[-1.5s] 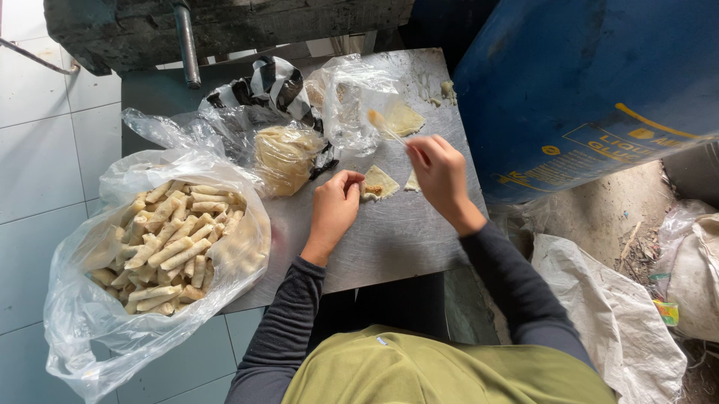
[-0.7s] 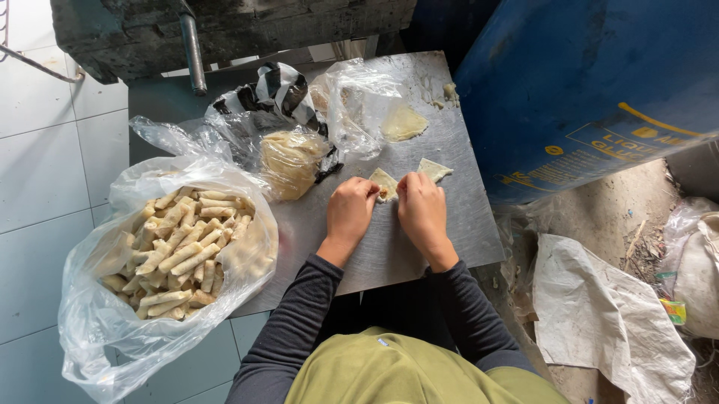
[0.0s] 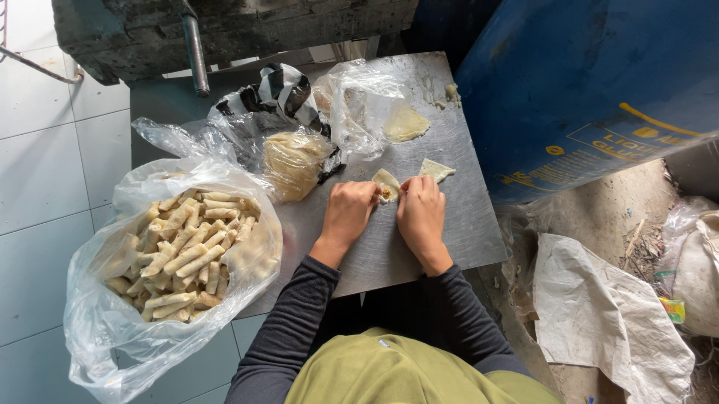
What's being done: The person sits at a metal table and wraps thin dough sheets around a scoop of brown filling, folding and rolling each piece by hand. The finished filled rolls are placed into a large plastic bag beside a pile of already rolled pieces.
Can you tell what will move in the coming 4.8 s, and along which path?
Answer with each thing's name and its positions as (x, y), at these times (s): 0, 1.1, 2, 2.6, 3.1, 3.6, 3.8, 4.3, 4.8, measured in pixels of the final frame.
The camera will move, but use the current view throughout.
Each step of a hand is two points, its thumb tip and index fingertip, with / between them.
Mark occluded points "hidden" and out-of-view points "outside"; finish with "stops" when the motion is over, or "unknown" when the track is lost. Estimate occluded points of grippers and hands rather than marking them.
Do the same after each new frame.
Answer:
thin dough wrapper: (386, 186) (381, 179) (381, 173) (380, 170) (373, 171) (364, 181) hidden hidden hidden
thin dough wrapper: (435, 171) (435, 171) (435, 171) (435, 171) (435, 171) (416, 174) (384, 191) (392, 185) (392, 185)
left hand: (378, 198)/(377, 195) (378, 176)/(377, 171) (381, 181)/(377, 176) (381, 170)/(377, 170) (376, 154)/(365, 153) (368, 182)/(359, 186) (222, 231)/(216, 236) (267, 228)/(246, 218) (382, 194)/(370, 186)
right hand: (402, 189)/(404, 187) (385, 178)/(391, 174) (385, 180)/(388, 176) (386, 175)/(388, 172) (392, 146)/(397, 141) (418, 170)/(419, 169) (385, 170)/(387, 166) (371, 138)/(378, 125) (374, 114)/(374, 107)

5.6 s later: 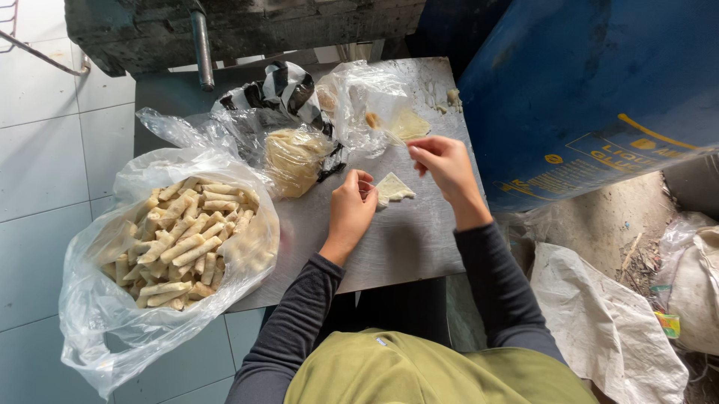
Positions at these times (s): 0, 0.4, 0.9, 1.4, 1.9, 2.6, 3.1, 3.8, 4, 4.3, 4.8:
small clear plastic spoon: (385, 130) (406, 186) (403, 192) (424, 172) (367, 123) stops
left hand: (375, 189)/(370, 180) (375, 191)/(368, 182) (374, 189)/(368, 181) (375, 190)/(373, 182) (386, 191)/(383, 185) (390, 197)/(388, 190) (379, 191)/(381, 189) (386, 188)/(382, 189) (385, 180)/(380, 181) (387, 182)/(382, 182) (384, 175)/(381, 174)
right hand: (411, 151)/(407, 146) (437, 199)/(431, 194) (440, 200)/(427, 192) (455, 193)/(451, 184) (411, 164)/(416, 158) (400, 193)/(398, 188) (391, 199)/(390, 193) (394, 194)/(396, 191) (392, 181)/(398, 179) stops

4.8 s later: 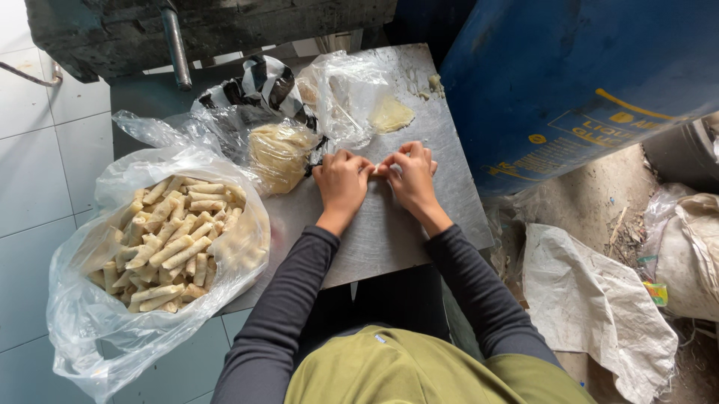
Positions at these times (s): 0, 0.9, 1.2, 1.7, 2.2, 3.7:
small clear plastic spoon: (347, 116) (347, 116) (347, 116) (347, 116) (347, 116) (342, 97)
thin dough wrapper: (375, 171) (355, 169) (103, 234) hidden hidden hidden
thin dough wrapper: (390, 113) (386, 111) (394, 103) (375, 173) (399, 153) (421, 166)
left hand: (372, 166)/(369, 166) (363, 170)/(355, 169) (121, 263)/(115, 268) (312, 224)/(307, 211) (365, 186)/(363, 181) (319, 120)/(291, 91)
right hand: (380, 169)/(384, 166) (388, 122)/(387, 121) (402, 86)/(401, 83) (385, 187)/(381, 185) (408, 144)/(404, 143) (351, 106)/(351, 101)

